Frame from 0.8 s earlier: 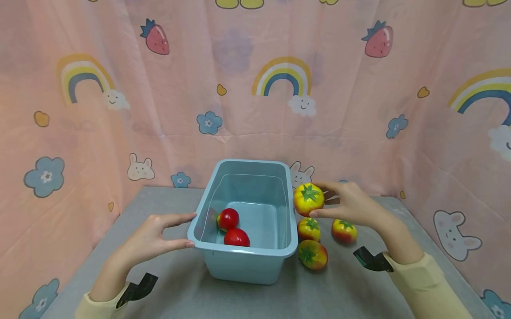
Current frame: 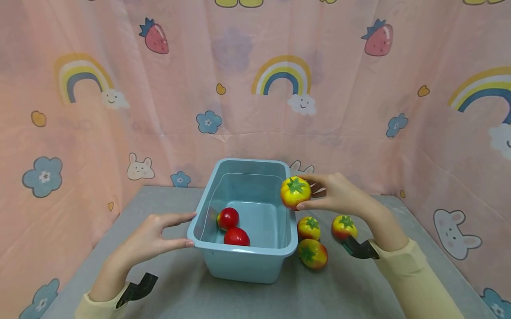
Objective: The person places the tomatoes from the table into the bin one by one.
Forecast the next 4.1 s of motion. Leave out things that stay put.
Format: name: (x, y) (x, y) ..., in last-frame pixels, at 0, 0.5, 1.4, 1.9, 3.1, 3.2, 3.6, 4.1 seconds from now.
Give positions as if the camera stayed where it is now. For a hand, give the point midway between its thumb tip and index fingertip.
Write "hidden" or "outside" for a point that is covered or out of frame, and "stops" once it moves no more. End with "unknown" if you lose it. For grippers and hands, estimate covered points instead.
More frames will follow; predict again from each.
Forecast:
red and yellow tomato: (295, 193) (288, 189) (269, 181) (254, 207) stops
right hand: (304, 193) (295, 190) (280, 183) (278, 176) (304, 193) (306, 195) (314, 203) (319, 215)

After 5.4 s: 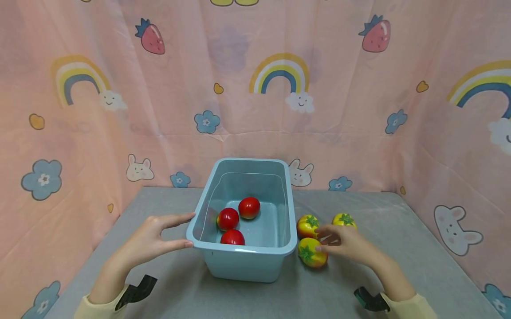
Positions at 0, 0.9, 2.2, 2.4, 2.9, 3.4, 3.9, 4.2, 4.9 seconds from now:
red and yellow tomato: (312, 253) (309, 255) (314, 247) (315, 242) (317, 229) (319, 221) (318, 214) (317, 210) (316, 203)
right hand: (321, 240) (316, 249) (322, 241) (324, 236) (326, 224) (327, 217) (326, 210) (326, 207) (324, 199)

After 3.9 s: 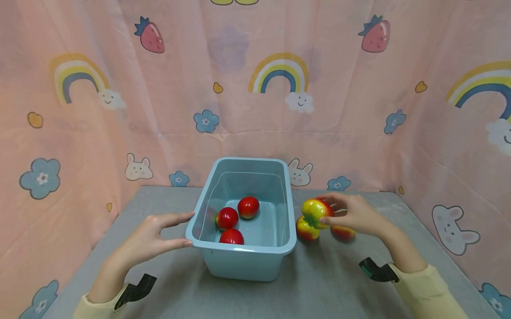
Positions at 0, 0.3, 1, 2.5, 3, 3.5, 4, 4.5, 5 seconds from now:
red and yellow tomato: (317, 214) (317, 210) (316, 202) (302, 192) (291, 189) (282, 187) (275, 186) (267, 184) (259, 184)
right hand: (325, 210) (325, 207) (323, 199) (309, 189) (300, 188) (292, 185) (284, 183) (277, 182) (269, 182)

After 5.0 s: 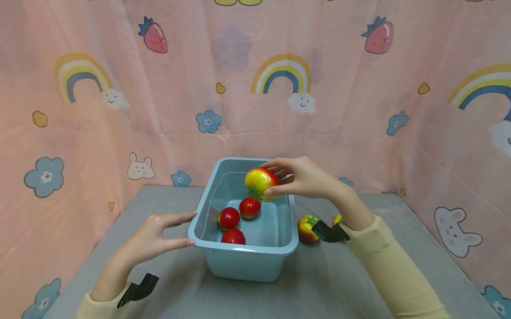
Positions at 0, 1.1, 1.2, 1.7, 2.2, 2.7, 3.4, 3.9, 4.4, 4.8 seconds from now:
red and yellow tomato: (262, 184) (264, 244) stops
right hand: (271, 182) (268, 180) (271, 180) (285, 183) (299, 185) (311, 189) (325, 194) (332, 199) (339, 204) (346, 206)

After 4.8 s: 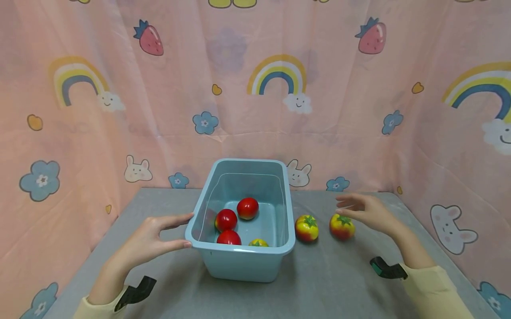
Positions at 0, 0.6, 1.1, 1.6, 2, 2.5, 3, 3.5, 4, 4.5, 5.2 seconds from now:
red and yellow tomato: (343, 227) (343, 227) (343, 227) (343, 227) (341, 227) (336, 226) (337, 227) (335, 223) (334, 221) (332, 218) (330, 215)
right hand: (342, 205) (352, 209) (356, 213) (353, 219) (348, 220) (342, 221) (343, 220) (342, 218) (342, 215) (340, 213) (339, 211)

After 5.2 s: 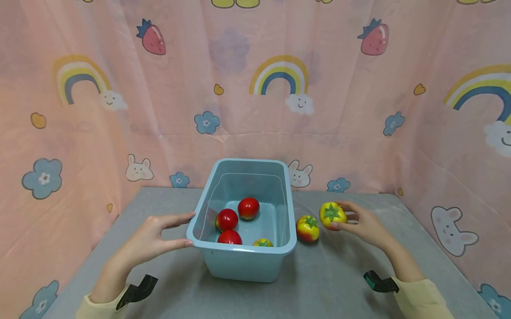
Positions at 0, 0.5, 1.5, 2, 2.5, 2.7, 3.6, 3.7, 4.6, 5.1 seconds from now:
red and yellow tomato: (333, 216) (331, 214) (326, 210) (324, 209) (320, 207) (319, 206) (309, 198) (307, 197) (293, 188) (285, 186)
right hand: (340, 212) (338, 210) (332, 207) (330, 206) (326, 204) (325, 203) (316, 196) (315, 195) (301, 187) (293, 185)

